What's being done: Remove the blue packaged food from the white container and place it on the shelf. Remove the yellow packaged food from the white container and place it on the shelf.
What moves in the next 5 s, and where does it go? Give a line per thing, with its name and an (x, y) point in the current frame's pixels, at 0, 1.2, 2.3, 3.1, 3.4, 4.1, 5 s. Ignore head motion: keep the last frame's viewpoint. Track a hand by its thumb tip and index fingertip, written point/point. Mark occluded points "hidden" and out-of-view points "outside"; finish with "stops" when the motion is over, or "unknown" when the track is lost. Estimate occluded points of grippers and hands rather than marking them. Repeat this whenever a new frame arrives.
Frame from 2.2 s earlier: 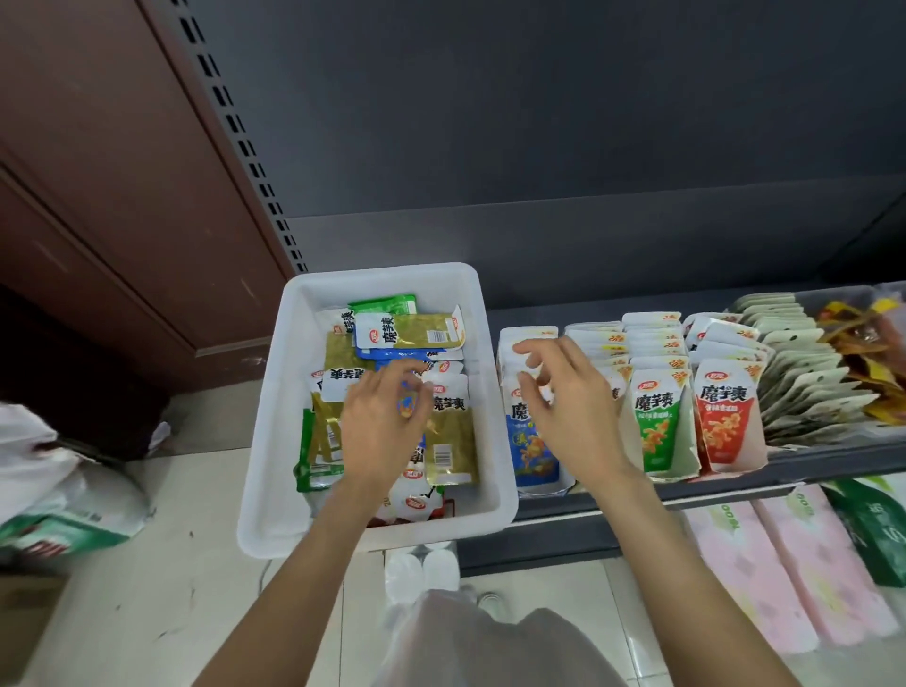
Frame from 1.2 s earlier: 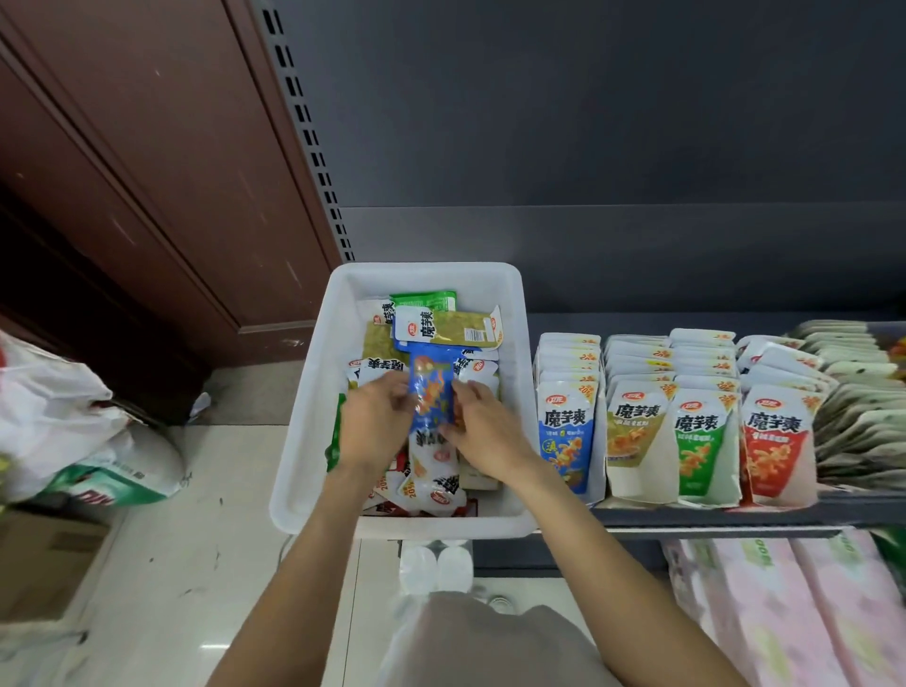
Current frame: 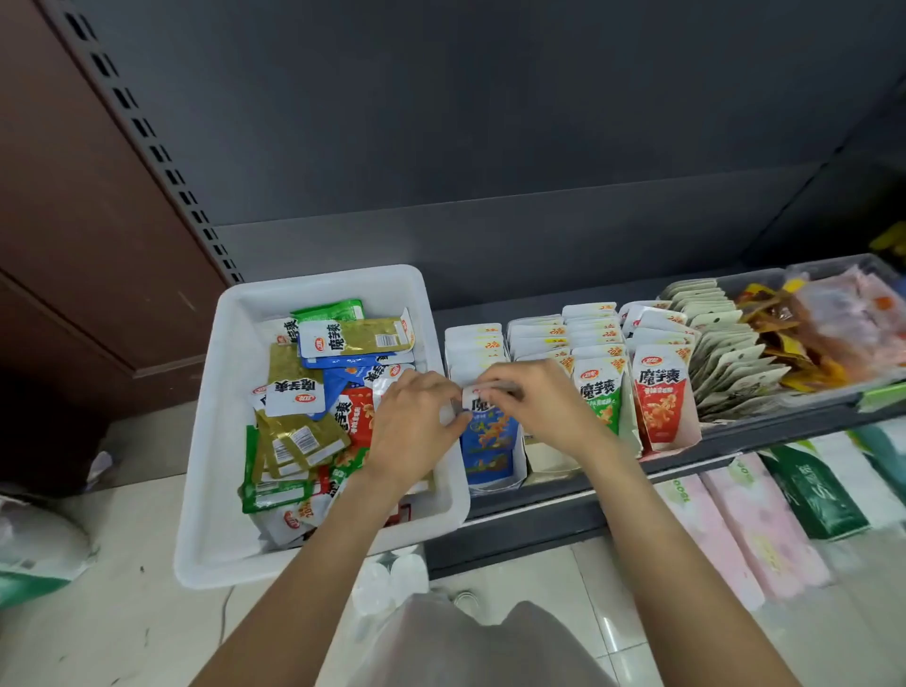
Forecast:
yellow snack packet: (392, 380) (388, 379) (568, 386) (541, 402) stops
yellow snack packet: (355, 337) (355, 337) (355, 337) (355, 337) (345, 334) (355, 373) (577, 393)
left hand: (469, 407)/(460, 402) (328, 429)/(318, 408) (537, 402)/(540, 388) (372, 364)/(373, 354) (322, 410)/(304, 379) (335, 382)/(336, 359) (539, 399)/(539, 369)
right hand: (480, 391)/(471, 389) (403, 405)/(395, 382) (588, 364)/(586, 367) (442, 364)/(433, 344) (356, 361)/(341, 319) (371, 384)/(364, 363) (593, 381)/(595, 361)

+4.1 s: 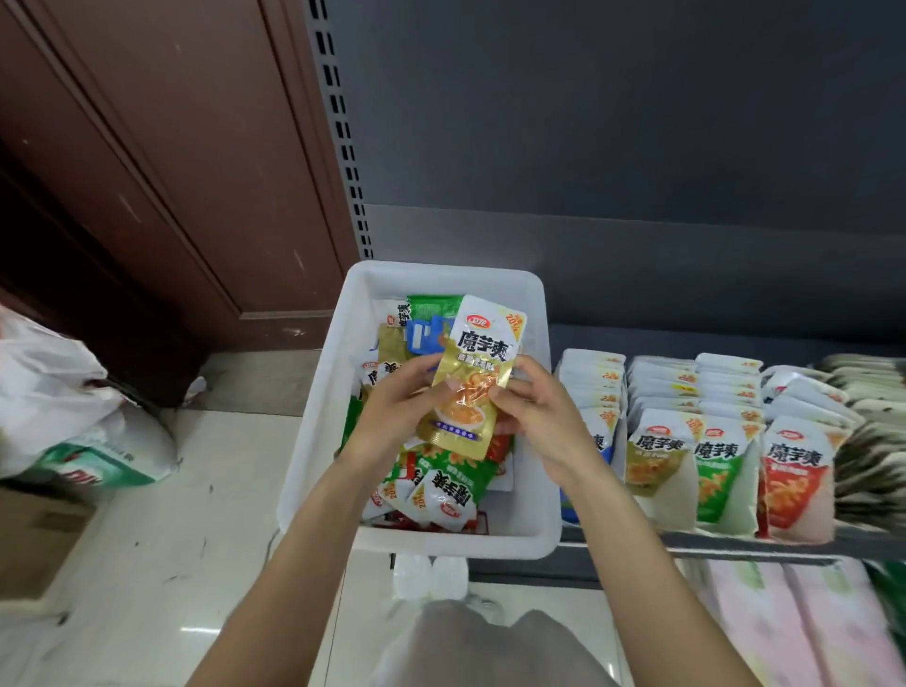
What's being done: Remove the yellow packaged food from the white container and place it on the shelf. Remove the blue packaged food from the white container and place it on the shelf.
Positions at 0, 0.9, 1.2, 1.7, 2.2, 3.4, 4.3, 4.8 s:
yellow snack packet: (474, 375) (719, 459) (677, 461) (670, 463) stops
blue snack packet: (426, 334) (426, 334) (426, 334) (426, 334) (457, 340) (510, 385) (589, 463) (589, 463)
blue snack packet: hidden hidden hidden hidden hidden (449, 359) (449, 359) (428, 350)
left hand: (456, 380)/(459, 356) (662, 451)/(667, 417) (650, 433)/(651, 420) (608, 393)/(610, 372) (419, 420)/(408, 376) (488, 418)/(484, 384) (546, 408)/(546, 397) (408, 405)/(398, 372)
right hand: (486, 389)/(483, 367) (730, 447)/(737, 425) (693, 449)/(697, 428) (698, 427)/(705, 404) (465, 380)/(462, 347) (558, 381)/(557, 350) (619, 397)/(611, 389) (433, 384)/(443, 343)

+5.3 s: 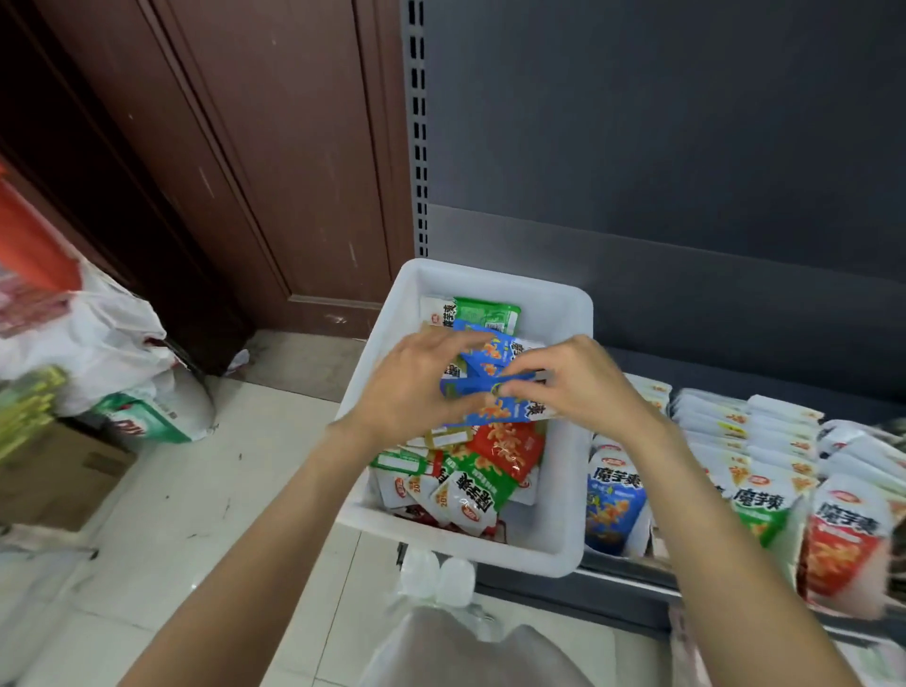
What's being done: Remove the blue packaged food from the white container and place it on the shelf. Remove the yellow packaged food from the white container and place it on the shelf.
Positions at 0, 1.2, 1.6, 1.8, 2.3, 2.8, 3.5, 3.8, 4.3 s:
blue snack packet: (495, 402) (706, 478) (648, 499) (655, 491) stops
yellow snack packet: (444, 394) (444, 394) (444, 394) (444, 394) (455, 403) (480, 374) (652, 458) (766, 497) (702, 509)
left hand: (495, 388)/(490, 334) (649, 459)/(640, 440) (614, 451)/(605, 432) (577, 435)/(583, 420) (456, 400)/(453, 367) (458, 328)/(460, 324) (632, 478)/(636, 461) (718, 509)/(704, 490) (681, 454)/(687, 437)
right hand: (499, 389)/(501, 382) (703, 464)/(705, 450) (647, 470)/(656, 468) (657, 464)/(666, 444) (494, 398)/(478, 359) (493, 349)/(490, 354) (703, 423)/(695, 449) (824, 479)/(822, 499) (769, 481)/(773, 471)

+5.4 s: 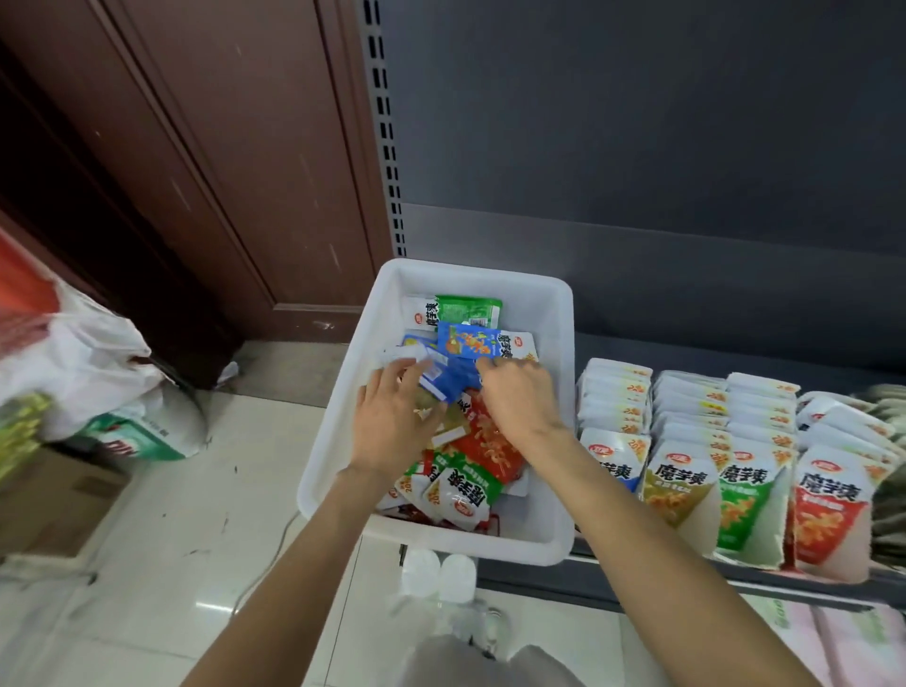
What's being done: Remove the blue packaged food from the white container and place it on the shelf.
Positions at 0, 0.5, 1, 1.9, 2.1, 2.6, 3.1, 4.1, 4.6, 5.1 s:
blue snack packet: (476, 371) (549, 406) (659, 462) (616, 461) (616, 461) (616, 461) (616, 461) hidden hidden hidden
blue snack packet: (484, 341) (484, 341) (484, 341) (484, 341) (484, 341) (464, 335) (499, 377) (619, 472) (610, 475) (610, 448)
left hand: (441, 399)/(428, 359) (520, 423)/(524, 385) (616, 471)/(597, 451) (518, 393)/(517, 378) (442, 403)/(438, 372) (438, 399)/(438, 365) (481, 401)/(479, 378) (575, 434)/(586, 400) (588, 442)/(597, 395) (488, 410)/(489, 384)
right hand: (500, 383)/(486, 371) (579, 389)/(566, 386) (677, 453)/(699, 446) (598, 429)/(578, 416) (491, 388)/(483, 367) (487, 345)/(474, 339) (569, 377)/(544, 349) (623, 453)/(645, 420) (619, 490)/(629, 455) (554, 418)/(540, 396)

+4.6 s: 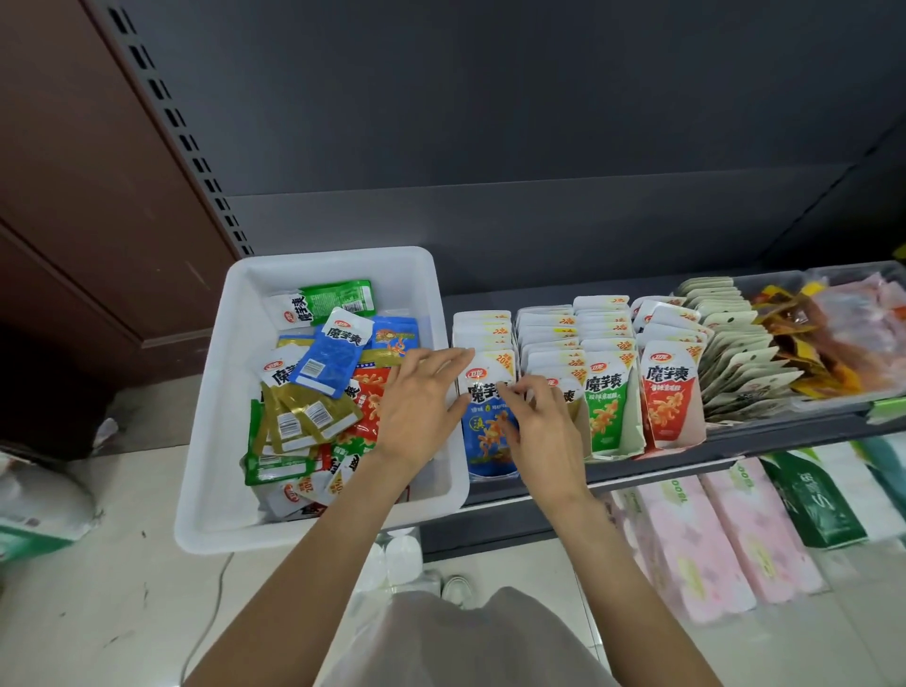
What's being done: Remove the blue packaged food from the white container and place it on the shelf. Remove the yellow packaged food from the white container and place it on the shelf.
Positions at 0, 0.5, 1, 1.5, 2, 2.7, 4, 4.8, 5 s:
blue snack packet: (487, 415) (468, 388) (468, 388) (468, 388) (468, 388) (468, 388) hidden hidden hidden
blue snack packet: (333, 354) (333, 354) (336, 336) (335, 339) (368, 382) (500, 401) (490, 427) stops
yellow snack packet: (320, 411) (320, 411) (320, 411) (320, 411) (320, 411) (320, 411) (308, 385) (362, 360) (457, 352)
left hand: (468, 392)/(467, 347) (362, 388)/(360, 362) (305, 406)/(281, 358) (301, 413)/(298, 378) (344, 363)/(341, 346) (465, 406)/(463, 359) (295, 423)/(280, 388) (348, 398)/(343, 364) (429, 390)/(428, 364)
right hand: (506, 427)/(506, 394) (424, 378)/(407, 360) (297, 367)/(329, 327) (313, 372)/(322, 351) (380, 388)/(387, 339) (516, 386)/(537, 326) (307, 401)/(316, 370) (388, 358)/(388, 327) (485, 332)/(483, 313)

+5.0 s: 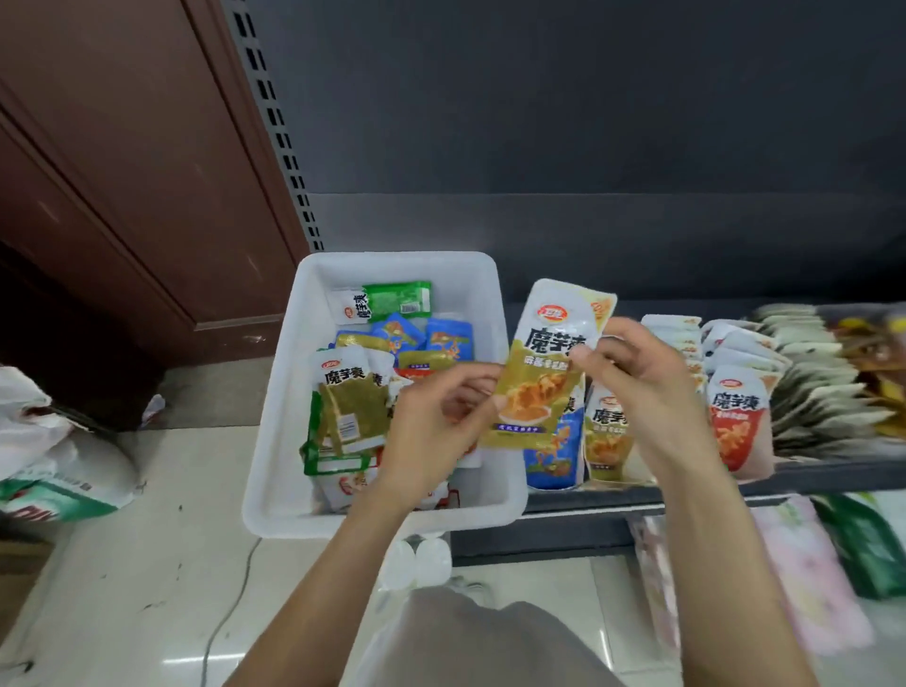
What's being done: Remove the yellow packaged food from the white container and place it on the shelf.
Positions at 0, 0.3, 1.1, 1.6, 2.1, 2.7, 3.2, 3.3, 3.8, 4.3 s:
yellow snack packet: (548, 364) (704, 391) (620, 449) (620, 449) (620, 449) (620, 449) (620, 449) (620, 449) hidden hidden
yellow snack packet: (353, 401) (353, 401) (353, 401) (354, 390) (373, 370) (528, 373) (652, 407) (649, 411) (622, 439) (622, 439)
left hand: (505, 398)/(511, 372) (562, 412)/(568, 373) (530, 373)/(525, 360) (368, 449)/(347, 402) (364, 409)/(337, 384) (503, 407)/(503, 377) (614, 421)/(614, 403) (612, 423)/(614, 403) (562, 375)/(563, 355) (377, 417)/(351, 380)
right hand: (570, 345)/(569, 326) (723, 388)/(742, 389) (641, 389)/(657, 379) (366, 397)/(362, 375) (377, 380)/(381, 360) (540, 358)/(555, 334) (678, 396)/(692, 375) (682, 394)/(692, 374) (652, 407)/(667, 387) (396, 408)/(384, 383)

